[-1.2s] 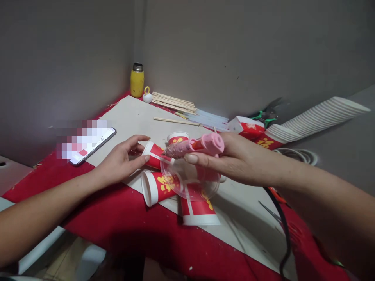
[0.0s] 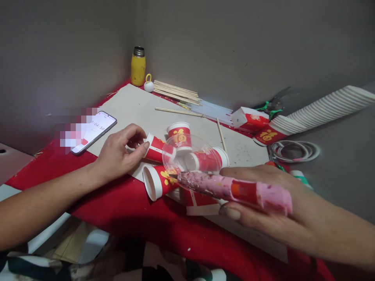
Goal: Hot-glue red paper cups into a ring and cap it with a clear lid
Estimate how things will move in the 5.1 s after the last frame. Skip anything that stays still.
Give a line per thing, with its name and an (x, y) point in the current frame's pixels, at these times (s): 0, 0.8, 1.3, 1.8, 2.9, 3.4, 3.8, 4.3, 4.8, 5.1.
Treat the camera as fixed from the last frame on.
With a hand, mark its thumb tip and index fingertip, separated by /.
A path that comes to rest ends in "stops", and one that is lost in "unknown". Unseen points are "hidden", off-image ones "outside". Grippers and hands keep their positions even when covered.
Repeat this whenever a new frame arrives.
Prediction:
pink hot glue gun: (234, 190) (219, 240) (203, 227) (193, 224) hidden (326, 239) (271, 201) (238, 179) (234, 186) (234, 186)
left hand: (147, 145)/(145, 142) (163, 159)/(165, 160) (164, 160)/(166, 160) (167, 157)/(167, 158) (170, 174)/(185, 166) (173, 190)/(193, 182) (166, 185)/(184, 177) (137, 166)/(136, 138) (120, 156)/(126, 150) (131, 153)/(136, 150)
right hand: (213, 206)/(208, 205) (220, 238)/(230, 251) (208, 227)/(213, 231) (217, 225)/(210, 230) unknown

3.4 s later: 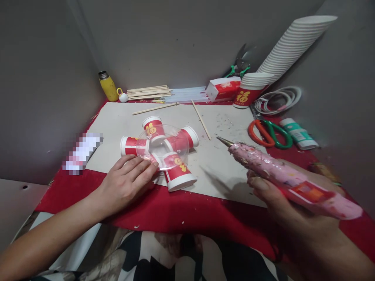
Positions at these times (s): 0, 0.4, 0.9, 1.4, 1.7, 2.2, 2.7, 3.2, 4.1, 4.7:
pink hot glue gun: (287, 178) (247, 162) (223, 152) (226, 160) stops
ring of red paper cups with clear lid: (161, 150) (161, 150) (161, 150) (161, 150) (155, 151) (173, 143) (208, 96) (183, 105) (141, 114) (150, 121)
left hand: (150, 179)/(161, 167) (146, 176)/(157, 165) (107, 167)/(103, 148) (106, 165)/(112, 159) (114, 160)/(119, 157) (125, 149)/(133, 146) (177, 147)/(179, 135) (169, 136)/(170, 131) (139, 139)/(137, 132) (143, 144)/(145, 138)

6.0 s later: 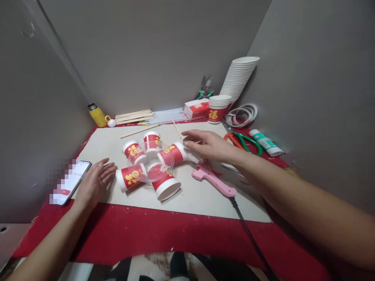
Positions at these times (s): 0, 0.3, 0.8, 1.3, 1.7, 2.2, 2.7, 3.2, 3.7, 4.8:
left hand: (105, 163)/(110, 160) (121, 178)/(114, 158) (144, 184)/(133, 150) (148, 182)/(136, 146) (149, 181)/(137, 147) (150, 180)/(139, 147) (150, 182)/(140, 150) (149, 185)/(139, 151) (149, 183)/(139, 151) (105, 142)/(112, 141)
right hand: (183, 144)/(179, 136) (183, 157)/(174, 133) (182, 164)/(168, 136) (180, 163)/(166, 138) (180, 163)/(168, 137) (180, 164)/(167, 137) (180, 164)/(167, 139) (162, 130)/(157, 131) (153, 134)/(149, 135) (218, 185)/(215, 165)

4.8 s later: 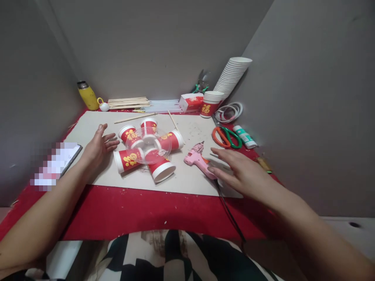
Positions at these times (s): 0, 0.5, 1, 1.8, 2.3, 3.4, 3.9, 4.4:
pink hot glue gun: (198, 160) (198, 163) (207, 161) (230, 158) (227, 132) (229, 135) (225, 135) (222, 136)
ring of red paper cups with clear lid: (149, 147) (149, 147) (149, 147) (159, 147) (161, 144) stops
left hand: (101, 123)/(107, 124) (113, 131)/(117, 132) (118, 135)/(120, 134) (127, 146)/(125, 142) (129, 153)/(128, 151) (140, 126)/(136, 127) (135, 127)/(133, 129) (136, 123)/(135, 116)
right hand: (210, 167)/(208, 152) (203, 171)/(200, 161) unknown

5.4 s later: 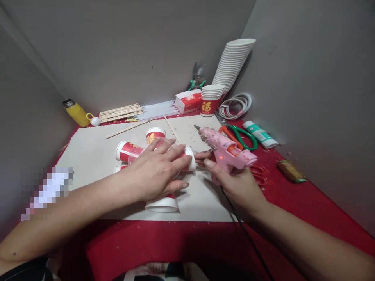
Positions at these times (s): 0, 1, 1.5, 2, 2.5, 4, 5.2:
pink hot glue gun: (226, 151) (220, 151) (220, 151) (220, 150) (220, 150) (224, 150) (236, 154)
left hand: (186, 187)/(190, 160) (186, 188)/(187, 157) (186, 198)/(183, 163) (178, 189)/(179, 155) (139, 171)/(141, 151) (157, 162)/(154, 143) (164, 219)/(172, 195)
right hand: (201, 159)/(198, 157) (200, 160)/(198, 159) (200, 159)/(198, 158) (200, 160)/(197, 159) (201, 158)/(199, 158) (203, 156)/(200, 158) (211, 161)/(207, 162)

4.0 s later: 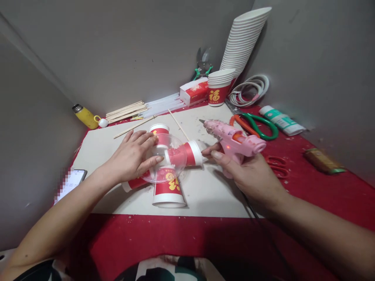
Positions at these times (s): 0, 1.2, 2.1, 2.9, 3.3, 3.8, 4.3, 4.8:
pink hot glue gun: (233, 142) (246, 147) (245, 148) (254, 146) (247, 147) (249, 144) (233, 141) (236, 139)
ring of red paper cups with clear lid: (162, 160) (162, 160) (162, 160) (162, 160) (162, 160) (162, 160) (162, 160) (171, 161)
left hand: (162, 159)/(158, 140) (172, 215)/(178, 192) (155, 211)/(157, 182) (159, 211)/(158, 176) (162, 210)/(162, 182) (88, 169)/(93, 162) (119, 166)/(123, 166) (134, 173)/(137, 168)
right hand: (209, 150)/(208, 153) (218, 155)/(214, 156) (220, 158)/(216, 158) (222, 158)/(220, 156) (220, 159)/(218, 156) (220, 156)/(219, 155) (211, 151)/(205, 153) (213, 148)/(214, 148)

